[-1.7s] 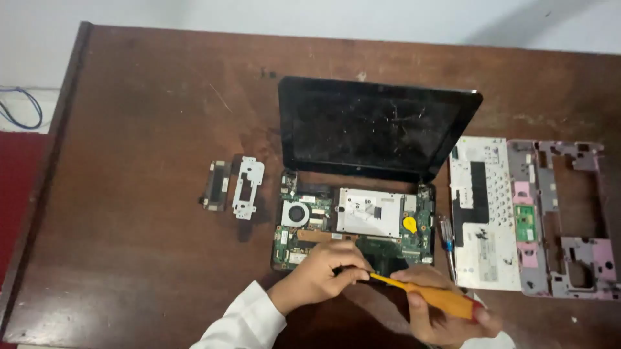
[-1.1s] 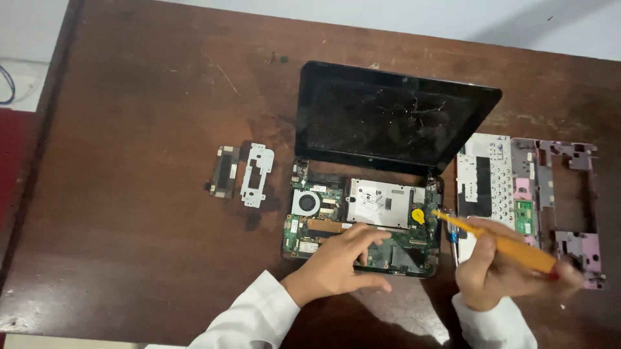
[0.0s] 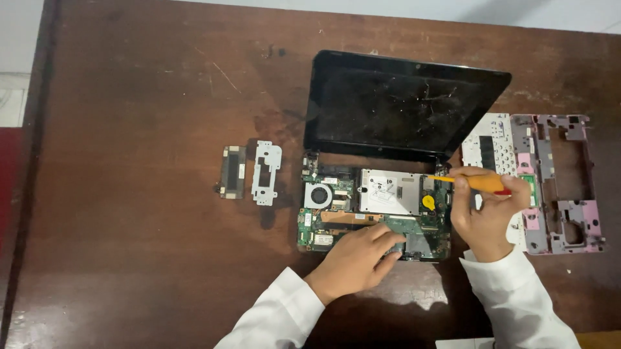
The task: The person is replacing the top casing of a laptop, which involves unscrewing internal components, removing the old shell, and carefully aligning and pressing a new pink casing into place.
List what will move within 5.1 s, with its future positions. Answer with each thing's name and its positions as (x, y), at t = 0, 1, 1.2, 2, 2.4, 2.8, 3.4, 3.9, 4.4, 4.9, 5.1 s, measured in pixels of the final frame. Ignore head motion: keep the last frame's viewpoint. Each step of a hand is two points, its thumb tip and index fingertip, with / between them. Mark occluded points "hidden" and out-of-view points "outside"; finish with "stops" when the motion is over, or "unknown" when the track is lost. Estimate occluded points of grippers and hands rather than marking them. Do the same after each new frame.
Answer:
yellow screwdriver with red cap: (474, 182) (461, 162) (469, 162) (474, 171) (460, 170) (461, 169) (453, 179) (461, 184) (459, 178) (452, 177) (447, 188)
left hand: (399, 254)/(403, 239) (395, 262)/(405, 258) (391, 260)/(406, 260) (443, 201)/(440, 163) (445, 173)/(451, 166) (429, 171)/(449, 165) (402, 176)/(415, 178) (404, 177)/(420, 173) (407, 175)/(417, 172) (415, 189)/(421, 168) (414, 190)/(423, 171)
right hand: (461, 180)/(495, 183) (436, 172)/(469, 144) (491, 164)/(487, 133) (455, 148)/(487, 189) (451, 185)/(498, 148) (476, 170)/(480, 157) (451, 190)/(442, 180) (453, 194)/(451, 167) (450, 188)/(453, 174) (460, 211)/(439, 184) (458, 210)/(441, 192)

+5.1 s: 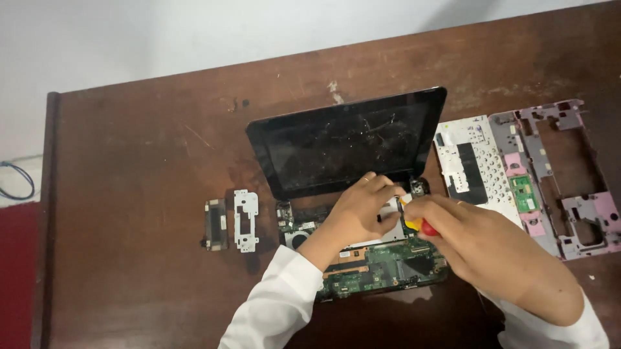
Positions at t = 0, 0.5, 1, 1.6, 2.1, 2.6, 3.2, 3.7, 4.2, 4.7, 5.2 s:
yellow screwdriver with red cap: (416, 216) (431, 206) (432, 191) (424, 187) (423, 190) (428, 190) (410, 197) (413, 192) (435, 181) (419, 198) (484, 166)
right hand: (432, 238)/(410, 221) (416, 223)/(425, 201) (410, 202)/(433, 172) (408, 183)/(431, 177) (420, 197)/(419, 184) (410, 191)/(440, 184) (406, 206)/(404, 188) (413, 196)/(413, 181) (424, 168)/(450, 168) (420, 206)/(426, 191) (468, 157)/(484, 143)

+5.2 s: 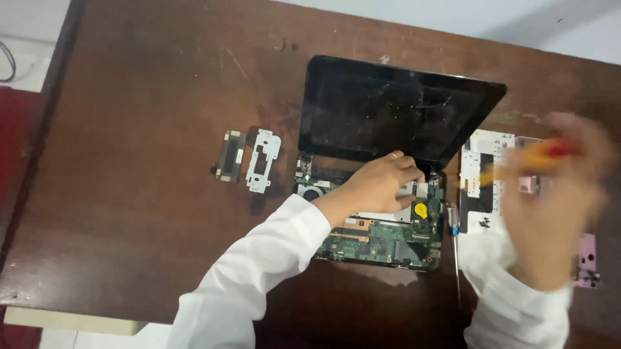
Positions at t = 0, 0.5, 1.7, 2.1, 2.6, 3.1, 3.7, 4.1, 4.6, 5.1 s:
yellow screwdriver with red cap: (529, 160) (447, 238) (447, 245) stops
pink laptop top casing: (568, 215) (568, 215) (568, 215) (568, 215) (568, 215) (563, 211) (574, 222) (556, 217) (536, 219) (511, 222)
left hand: (412, 199)/(421, 181) (399, 198)/(414, 183) (350, 240)/(346, 205) (346, 236)/(347, 201) (336, 231)/(346, 204) (338, 226)/(346, 202) (347, 224)/(354, 205) (340, 226)/(350, 203) (335, 229)/(342, 202) (319, 215)/(320, 201)
right hand: (511, 151)/(533, 141) (437, 235)/(445, 202) (366, 248)/(380, 209) (368, 247)/(381, 209) (511, 223)/(512, 202) (544, 228)/(552, 213) (533, 239)/(571, 223) (529, 246)/(566, 232) unknown

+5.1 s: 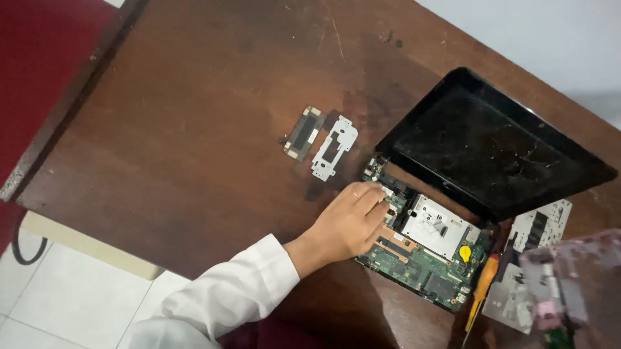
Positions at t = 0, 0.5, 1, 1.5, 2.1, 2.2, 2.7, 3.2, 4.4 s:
pink laptop top casing: (545, 279) (526, 275) (505, 278) (450, 243) (431, 226) (431, 226) (430, 227) (432, 230) (430, 232)
silver metal bracket: (334, 147) (334, 147) (334, 147) (334, 147) (334, 147) (334, 147) (334, 147) (343, 151) (435, 284)
left hand: (386, 218)/(390, 204) (342, 168)/(347, 161) (342, 162)/(350, 161) (320, 143)/(329, 141) (317, 140)/(326, 138) (316, 140)/(324, 137) (339, 197)/(359, 149) (326, 184)/(354, 116) (408, 293)/(422, 256)

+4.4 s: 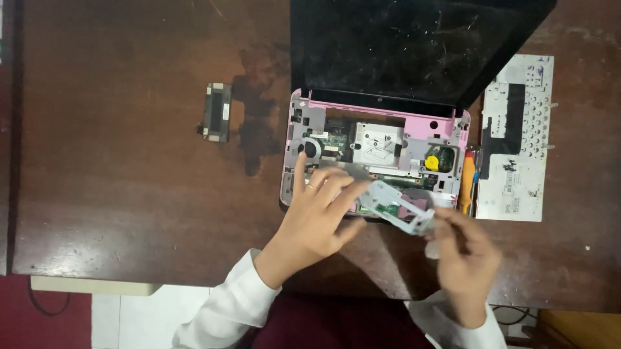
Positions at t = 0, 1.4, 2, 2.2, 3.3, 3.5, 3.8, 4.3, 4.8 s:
yellow screwdriver with red cap: (468, 186) (468, 186) (468, 186) (468, 186) (471, 185) (486, 196) (494, 221) (463, 272) (454, 278)
silver metal bracket: (396, 207) (376, 201) (377, 200) (377, 200) (384, 203) stops
left hand: (370, 227)/(368, 185) (343, 207)/(344, 196) (344, 207)/(345, 197) (345, 207)/(345, 197) (282, 185)/(298, 209) (301, 184)/(305, 195) (307, 188)/(315, 198) (333, 201)/(348, 201) (339, 209)/(352, 210)
right hand: (438, 226)/(439, 211) (405, 218)/(414, 199) (406, 218)/(414, 200) (406, 217)/(413, 199) (472, 205)/(479, 187) (483, 211)/(493, 196) (482, 237)/(481, 215) (446, 261)/(457, 255) (434, 264)/(450, 259)

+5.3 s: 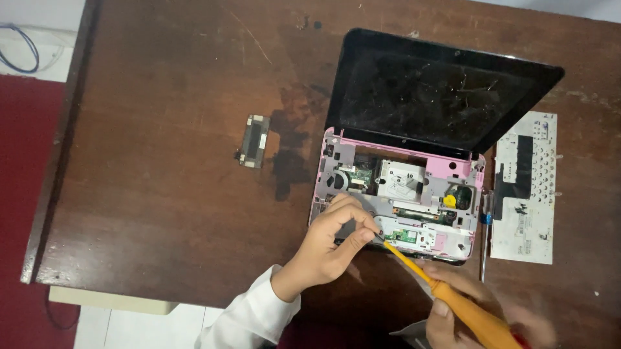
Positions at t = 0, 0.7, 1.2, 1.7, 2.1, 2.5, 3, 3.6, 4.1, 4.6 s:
yellow screwdriver with red cap: (460, 304) (472, 267) (446, 244) (429, 224) (416, 224) (434, 229) (442, 231) (453, 240) (433, 241) (440, 242)
left hand: (370, 230)/(377, 234) (394, 253)/(391, 216) (384, 239)/(381, 224) (380, 235)/(380, 226) (388, 234)/(388, 213) (434, 258)/(439, 206) (433, 240)/(449, 222) (443, 251)/(445, 221) (423, 246)/(441, 238) (430, 246)/(446, 237)
right hand: (439, 289)/(438, 271) (447, 263)/(486, 269) (435, 246)/(464, 257) (433, 240)/(434, 224) (427, 246)/(420, 223) (403, 235)/(467, 241) (462, 270)/(451, 221) (427, 234)/(480, 258) (442, 268)/(434, 232) (418, 230)/(475, 261)

